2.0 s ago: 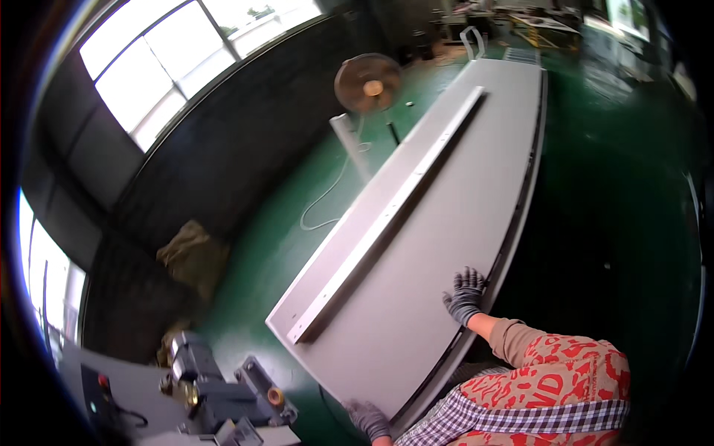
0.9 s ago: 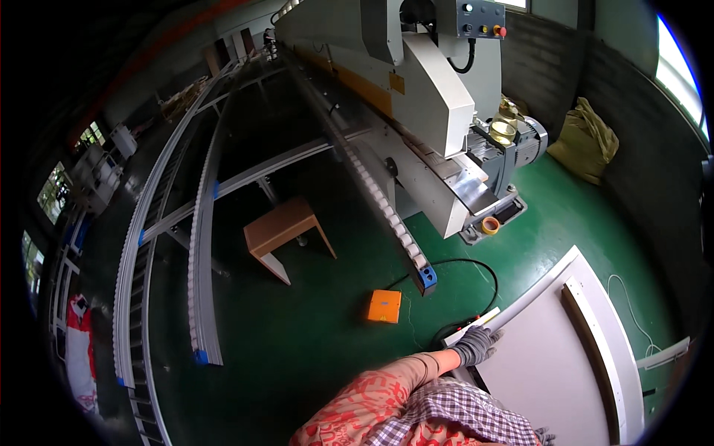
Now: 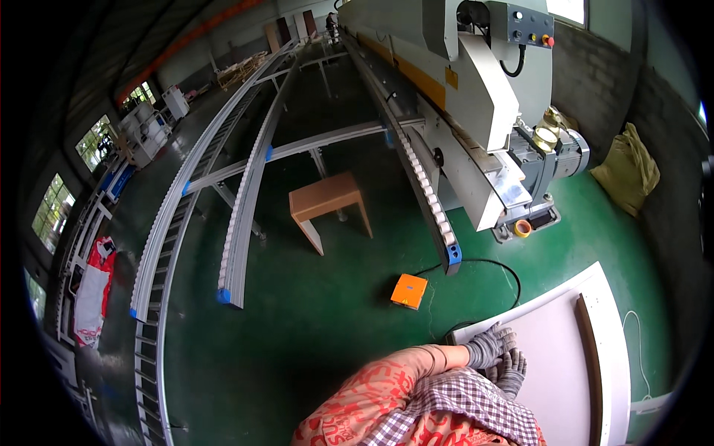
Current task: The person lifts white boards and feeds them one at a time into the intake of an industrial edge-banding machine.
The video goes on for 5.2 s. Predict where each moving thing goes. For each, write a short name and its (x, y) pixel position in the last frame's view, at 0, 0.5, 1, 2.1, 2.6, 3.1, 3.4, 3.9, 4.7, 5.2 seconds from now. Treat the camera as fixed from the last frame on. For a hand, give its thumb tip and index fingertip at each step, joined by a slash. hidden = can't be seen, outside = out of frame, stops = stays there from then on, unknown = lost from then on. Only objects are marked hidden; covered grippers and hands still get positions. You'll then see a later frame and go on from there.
left hand: (500, 361)/(512, 342) (499, 361)/(514, 341) (486, 376)/(511, 341) stops
right hand: (492, 372)/(507, 355) (487, 371)/(510, 352) (479, 377)/(510, 351) (531, 359)/(509, 354) (540, 367)/(519, 366) (547, 365)/(526, 362) (540, 365)/(519, 365) (540, 367)/(517, 368) (535, 366)/(511, 369) (536, 366)/(510, 369)

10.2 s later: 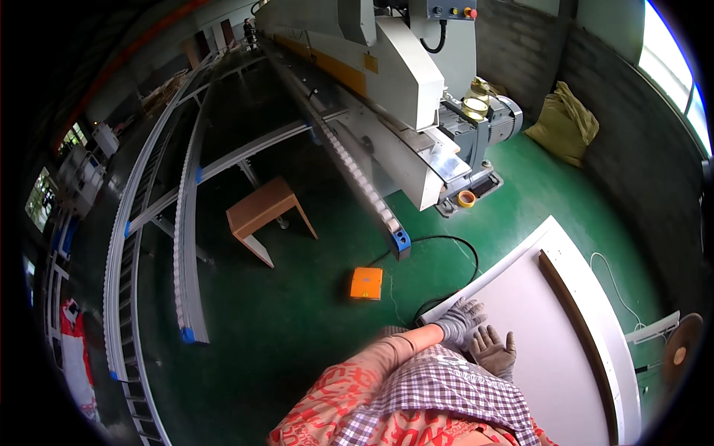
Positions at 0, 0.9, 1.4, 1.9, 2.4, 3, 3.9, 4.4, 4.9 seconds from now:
right hand: (514, 331)/(489, 325) (511, 333)/(492, 327) (531, 315)/(510, 302) (529, 310)/(510, 298) (532, 309)/(514, 297) (519, 329)/(501, 321) (508, 334)/(490, 327) (529, 330)/(518, 322) (515, 334)/(498, 327)

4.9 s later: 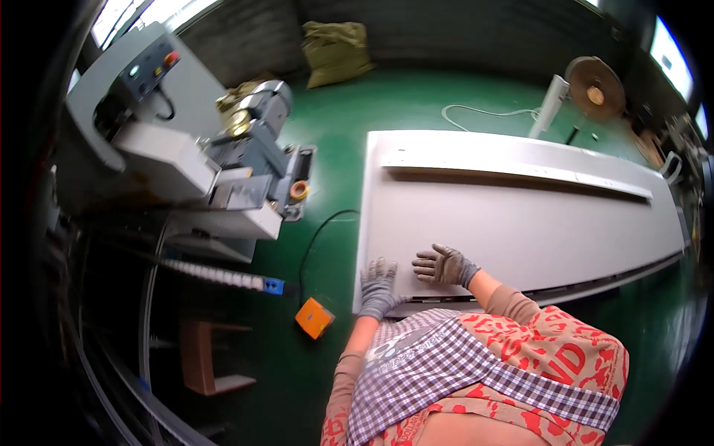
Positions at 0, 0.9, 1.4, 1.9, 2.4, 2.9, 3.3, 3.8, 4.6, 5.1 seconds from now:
long narrow white board: (530, 172) (530, 172) (530, 172) (532, 178) (541, 175) (543, 171) (545, 169) (510, 160) stops
left hand: (409, 297)/(392, 262) (401, 302)/(385, 266) (404, 302)/(388, 267) (403, 305)/(385, 271) (409, 188)/(407, 157) (402, 178)/(401, 161) (406, 172)/(405, 160) (407, 228)/(394, 210) (410, 268)/(400, 250) (395, 276)/(384, 252)
right hand: (433, 244)/(417, 254) (457, 244)/(442, 248) (510, 216)/(508, 193) (519, 170)/(514, 158) (529, 172)/(527, 167) (527, 170)/(525, 168) (528, 167)/(526, 165) (534, 187)/(541, 175) (459, 242)/(465, 224) (435, 262)/(441, 240)

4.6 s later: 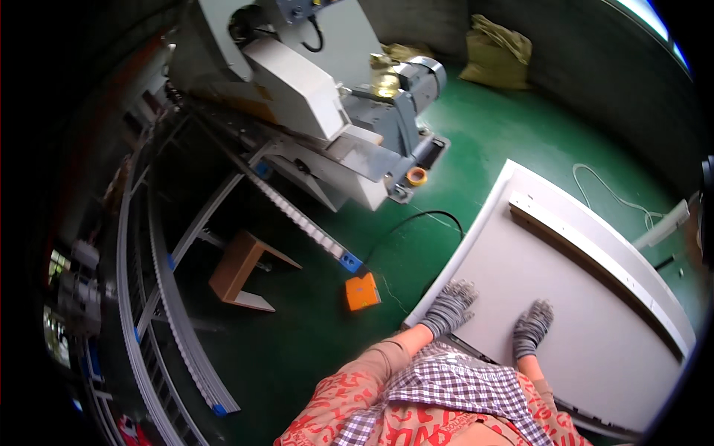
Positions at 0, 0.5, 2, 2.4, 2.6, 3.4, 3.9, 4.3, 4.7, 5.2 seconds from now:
left hand: (472, 313)/(474, 291) (455, 311)/(460, 284) (452, 307)/(449, 274) (454, 308)/(448, 274) (451, 311)/(443, 276) (440, 293)/(440, 280) (418, 302)/(418, 293) (420, 300)/(421, 291) (422, 306)/(420, 294) (431, 315)/(424, 293)
right hand: (526, 314)/(540, 300) (495, 320)/(512, 304) (570, 297)/(587, 301) (459, 280)/(472, 259) (472, 320)/(479, 299) (497, 280)/(516, 264) (455, 308)/(489, 285) (453, 305)/(487, 280) (453, 308)/(489, 282) (451, 302)/(487, 275)

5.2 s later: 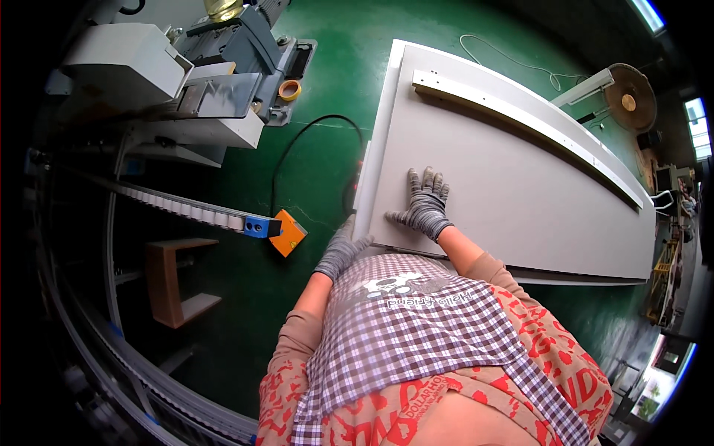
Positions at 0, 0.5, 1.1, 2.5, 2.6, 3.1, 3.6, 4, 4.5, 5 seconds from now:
small white wooden block: (212, 70) (212, 70) (212, 70) (212, 70) (212, 70) (212, 70) (212, 70) (212, 70) (229, 79) (294, 85)
left hand: (373, 236)/(353, 213) (373, 237)/(354, 215) (373, 237)/(353, 214) (373, 237)/(355, 213) (373, 236)/(355, 213) (374, 236)/(354, 213) (349, 223)/(341, 207) (239, 192)/(224, 175) (255, 124)/(233, 87) (283, 101)/(281, 76)
right hand: (389, 214)/(416, 169) (397, 222)/(411, 170) (398, 222)/(406, 168) (396, 219)/(401, 171) (399, 217)/(403, 166) (390, 215)/(397, 166) (402, 208)/(402, 181) (402, 207)/(403, 182) (396, 207)/(398, 182) (393, 207)/(395, 182)

